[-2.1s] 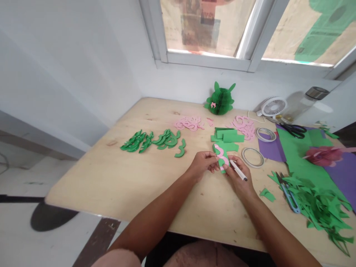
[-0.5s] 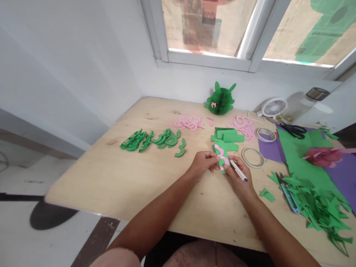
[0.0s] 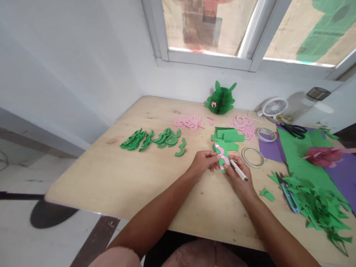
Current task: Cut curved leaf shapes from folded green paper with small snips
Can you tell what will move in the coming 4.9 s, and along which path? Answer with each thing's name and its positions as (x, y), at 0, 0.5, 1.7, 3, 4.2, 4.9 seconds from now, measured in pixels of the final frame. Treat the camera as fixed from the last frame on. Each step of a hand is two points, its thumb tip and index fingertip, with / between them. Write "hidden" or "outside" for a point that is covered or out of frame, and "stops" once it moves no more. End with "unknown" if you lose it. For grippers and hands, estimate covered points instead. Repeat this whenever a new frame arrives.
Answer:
white marker pen: (239, 170) (238, 170) (235, 172) (233, 172) stops
left hand: (222, 158)/(220, 160) (221, 157)/(219, 160) (219, 158)/(217, 155) (219, 159)/(217, 153) (215, 151)/(214, 153) (215, 150)/(214, 153)

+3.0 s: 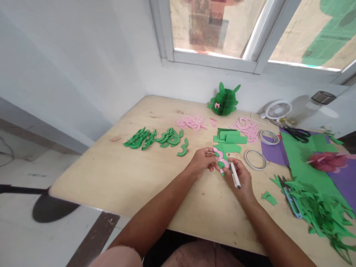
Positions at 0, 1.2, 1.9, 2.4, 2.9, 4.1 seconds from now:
left hand: (222, 160)/(219, 154) (218, 152)/(216, 154) stops

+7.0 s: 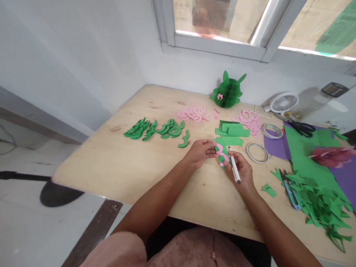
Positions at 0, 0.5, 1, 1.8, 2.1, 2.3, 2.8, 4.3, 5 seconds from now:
white marker pen: (235, 168) (234, 168) (235, 167) (236, 168) (237, 168) (237, 168) (241, 165) stops
folded green paper strip: (222, 155) (222, 155) (222, 155) (223, 158) (224, 159) (224, 160) (227, 159) (228, 165) (227, 165)
pink curved paper template: (221, 153) (221, 153) (221, 154) (222, 157) (223, 157) (222, 157) (226, 157) stops
left hand: (218, 144)/(217, 146) (218, 144)/(217, 146) (219, 144)/(218, 147) (222, 147)/(220, 150) (222, 148)/(220, 150) (223, 148)/(220, 151) (218, 146)/(220, 141) (221, 169)/(228, 168) (222, 170)/(227, 168)
right hand: (222, 165)/(227, 155) (222, 164)/(227, 155) (222, 165)/(227, 155) (223, 163)/(228, 155) (224, 163)/(228, 155) (224, 163)/(228, 155) (230, 161)/(232, 154) (230, 164)/(230, 157) (228, 165)/(228, 158)

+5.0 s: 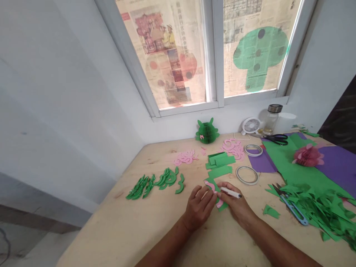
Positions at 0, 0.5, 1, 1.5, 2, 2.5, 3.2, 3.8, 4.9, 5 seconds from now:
white marker pen: (230, 192) (230, 192) (231, 192) (231, 191) (231, 192) (233, 190) (225, 200) stops
folded green paper strip: (217, 194) (217, 195) (217, 195) (217, 194) (217, 194) (215, 206) (217, 207) (217, 209) (214, 208) (214, 208)
pink curved paper template: (214, 190) (214, 190) (214, 190) (215, 190) (214, 190) (216, 206) (218, 209) (218, 210) (214, 207) (214, 207)
left hand: (213, 201)/(217, 197) (216, 199)/(218, 197) (217, 199)/(219, 196) (217, 199)/(219, 196) (216, 200)/(220, 195) (213, 208)/(215, 208) (216, 212)/(217, 212) (218, 216)/(216, 215) (208, 222)/(215, 216) (207, 220)/(215, 215)
right hand: (217, 194)/(218, 187) (217, 193)/(218, 187) (217, 194)/(218, 187) (217, 194)/(218, 188) (219, 190)/(219, 186) (222, 185)/(219, 184) (217, 197)/(211, 192) (217, 200)/(209, 194) stops

